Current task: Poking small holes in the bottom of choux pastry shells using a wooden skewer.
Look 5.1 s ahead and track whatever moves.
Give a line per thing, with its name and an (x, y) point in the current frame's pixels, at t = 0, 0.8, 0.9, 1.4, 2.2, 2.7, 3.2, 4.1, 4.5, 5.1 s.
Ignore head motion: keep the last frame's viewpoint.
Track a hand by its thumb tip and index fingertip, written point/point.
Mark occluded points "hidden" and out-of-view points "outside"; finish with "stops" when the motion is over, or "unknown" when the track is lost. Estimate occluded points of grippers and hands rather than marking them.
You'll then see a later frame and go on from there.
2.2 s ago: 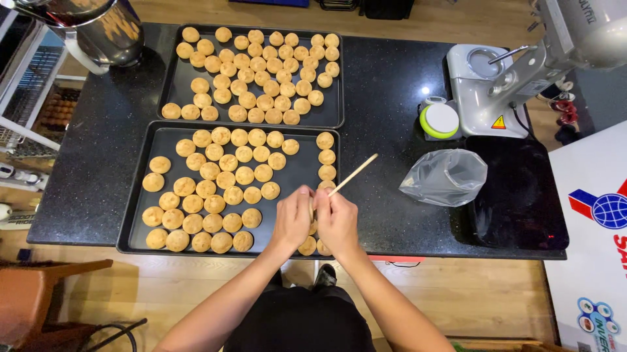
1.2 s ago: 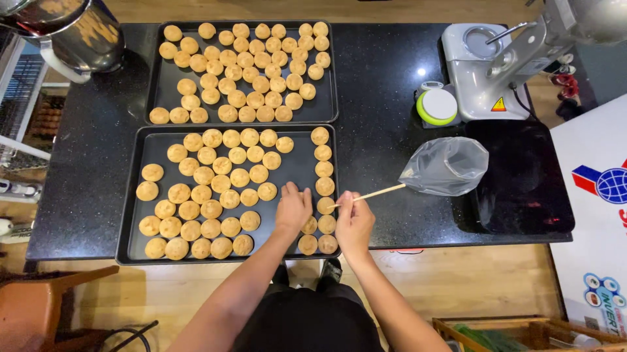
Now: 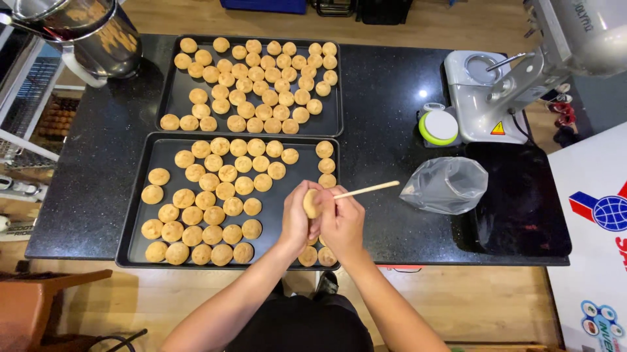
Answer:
wooden skewer: (361, 192) (369, 192) (371, 192) (387, 190) (352, 178) (363, 185) (370, 199) (374, 172) (376, 143) (354, 167)
golden choux pastry shell: (312, 203) (306, 192) stops
golden choux pastry shell: (276, 170) (276, 170) (276, 170) (276, 160) (305, 191) (311, 196) (333, 208) (304, 169) stops
golden choux pastry shell: (290, 155) (290, 155) (290, 155) (290, 155) (290, 155) (290, 155) (290, 155) (286, 149) (299, 153) (305, 178)
left hand: (302, 182)/(320, 194) (295, 175)/(299, 184) (300, 173)/(294, 178) (287, 164)/(274, 146) (298, 166)/(314, 178) (303, 178)/(318, 193) (330, 192)/(334, 205) (295, 154)/(289, 137) (284, 127)/(308, 144) (291, 153)/(314, 170)
right hand: (323, 193)/(318, 201) (351, 185)/(336, 193) (355, 186)/(340, 195) (370, 184)/(357, 195) (314, 179)/(310, 179) (338, 182)/(326, 192) (350, 197)/(343, 203) (357, 169)/(345, 182) (347, 136)/(335, 149) (322, 162)/(318, 170)

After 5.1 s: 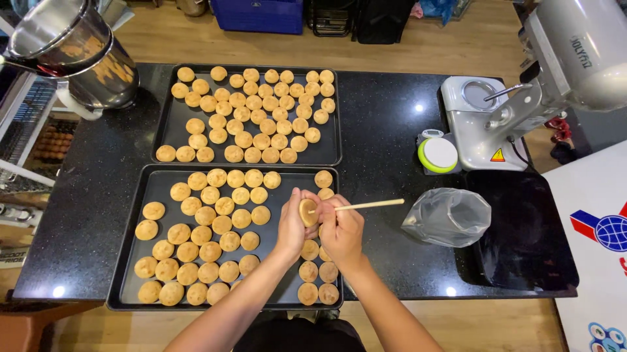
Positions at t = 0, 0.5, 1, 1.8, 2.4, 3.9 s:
wooden skewer: (358, 206) (373, 202) (364, 213) (371, 197) (381, 192) (368, 189)
golden choux pastry shell: (308, 212) (315, 210) (314, 208) (307, 202) (307, 190) (307, 190)
golden choux pastry shell: (272, 180) (272, 180) (272, 180) (272, 180) (268, 170) (320, 204)
left hand: (293, 189)/(316, 205) (304, 188)/(324, 204) (304, 190)/(322, 202) (298, 178)/(309, 191) (282, 171)/(270, 154) (309, 185)/(326, 199)
right hand: (325, 202)/(321, 209) (344, 201)/(332, 209) (334, 204)/(325, 210) (349, 191)/(335, 201) (361, 188)/(350, 197) (342, 189)/(331, 204)

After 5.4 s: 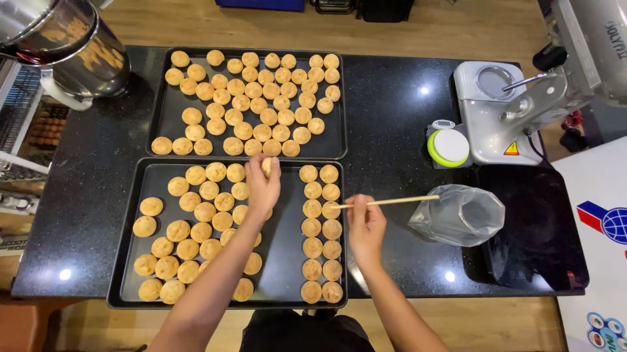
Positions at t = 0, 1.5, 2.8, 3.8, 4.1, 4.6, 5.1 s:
wooden skewer: (385, 201) (369, 223) (415, 254) (410, 302) (394, 264) (386, 258) (384, 254)
golden choux pastry shell: (266, 166) (327, 221) (301, 283) stops
golden choux pastry shell: (252, 263) (252, 263) (302, 260) (356, 282) (334, 280) (300, 278) (300, 278)
golden choux pastry shell: (256, 239) (256, 239) (256, 239) (256, 239) (256, 239) (258, 233) (290, 242)
left hand: (276, 160)/(266, 156) (326, 223)/(332, 226) (300, 259)/(305, 254) (348, 274)/(360, 280) (313, 257)/(305, 259) (277, 245)/(262, 228) (278, 233)/(298, 244)
right hand: (363, 198)/(350, 206) (345, 235)/(340, 235) (393, 255)/(379, 265) (388, 305)/(376, 302) (376, 264)/(361, 275) (365, 258)/(353, 268) (357, 256)/(346, 264)

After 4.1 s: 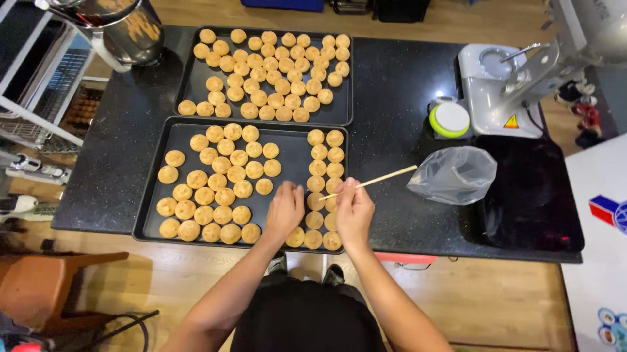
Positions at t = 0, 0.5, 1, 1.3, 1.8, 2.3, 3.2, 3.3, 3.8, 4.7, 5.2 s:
wooden skewer: (367, 183) (362, 181) (357, 168) (336, 173) (342, 185) (342, 187) (355, 174) (341, 195) (334, 173) (362, 173) (352, 147)
golden choux pastry shell: (315, 209) (289, 211) stops
golden choux pastry shell: (264, 186) (256, 181) (282, 183) (292, 182) (293, 182) (297, 182) (306, 182) (307, 188) (306, 197) (286, 184) (286, 184)
golden choux pastry shell: (272, 167) (272, 167) (272, 167) (272, 167) (272, 167) (272, 167) (272, 167) (272, 167) (272, 167) (268, 165) (299, 170)
left hand: (300, 188)/(294, 193) (270, 184)/(258, 167) (269, 162)/(287, 176) (280, 157)/(301, 176) (285, 158)/(300, 174) (289, 156)/(306, 173) (296, 162)/(312, 183) (294, 160)/(310, 180) (296, 171)/(306, 188) (277, 162)/(266, 147) (282, 142)/(302, 154)
right hand: (351, 181)/(338, 194) (343, 179)/(333, 192) (332, 168)/(324, 179) (307, 169)/(302, 178) (309, 175)/(304, 181) (305, 177)/(298, 183) (328, 171)/(318, 181) (316, 179)/(312, 184) (306, 178)/(304, 185) (343, 168)/(332, 180) (325, 141)/(315, 154)

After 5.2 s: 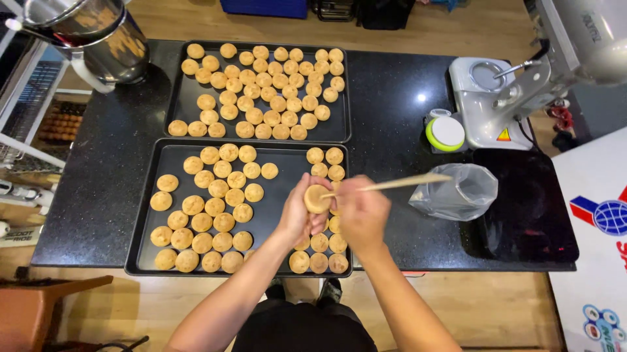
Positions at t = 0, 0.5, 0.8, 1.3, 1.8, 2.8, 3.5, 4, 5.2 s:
wooden skewer: (386, 185) (357, 178) (355, 178) (388, 196) (386, 182) (375, 181) (377, 181) (383, 175) (361, 166)
golden choux pastry shell: (316, 198) (316, 203) (319, 203) (302, 196) stops
golden choux pastry shell: (269, 171) (269, 171) (269, 171) (269, 171) (282, 166) (323, 196) (301, 183) stops
golden choux pastry shell: (254, 193) (254, 193) (254, 193) (254, 193) (254, 193) (254, 193) (254, 193) (254, 193) (318, 191)
left hand: (304, 174)/(325, 186) (301, 177)/(317, 192) (308, 181)/(318, 194) (311, 188)/(299, 184) (292, 158)/(284, 158) (314, 171)/(328, 190) (304, 162)/(304, 175) (285, 171)/(268, 164) (306, 167)/(323, 183)
right hand: (358, 179)/(345, 190) (328, 189)/(323, 200) (328, 185)/(323, 198) (370, 192)/(357, 205) (368, 178)/(356, 191) (344, 183)/(337, 193) (358, 176)/(346, 184) (365, 169)/(351, 181) (330, 177)/(326, 185)

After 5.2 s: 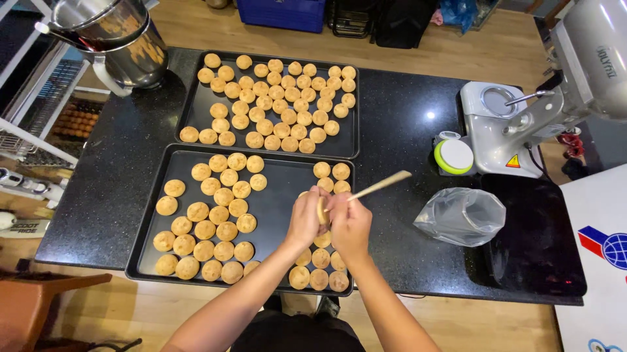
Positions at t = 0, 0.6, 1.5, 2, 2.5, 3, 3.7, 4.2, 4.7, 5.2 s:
wooden skewer: (366, 191) (384, 196) (385, 176) (367, 188) (379, 201) (374, 193) (391, 205) (381, 181) (338, 207) (337, 196)
golden choux pastry shell: (321, 209) (303, 179) (308, 180) stops
golden choux pastry shell: (258, 182) (258, 182) (301, 185) (322, 196) (328, 198) (328, 200) (305, 166) stops
golden choux pastry shell: (255, 164) (255, 164) (255, 164) (255, 164) (255, 164) (255, 164) (255, 164) (289, 181) (307, 206) (305, 224)
left hand: (312, 187)/(328, 204) (306, 158)/(293, 159) (290, 164)/(303, 173) (310, 169)/(333, 187) (318, 172)/(337, 193) (317, 175)/(333, 194) (292, 156)/(274, 143) (276, 160)/(297, 172) (293, 180)/(305, 190) (296, 208)/(304, 219)
right hand: (335, 199)/(330, 207) (364, 191)/(351, 201) (357, 174)/(347, 188) (340, 181)/(336, 187) (348, 192)/(338, 201) (352, 186)/(338, 199) (371, 198)/(359, 205) (349, 178)/(338, 187) (310, 196)/(307, 201) (312, 207)/(310, 222)

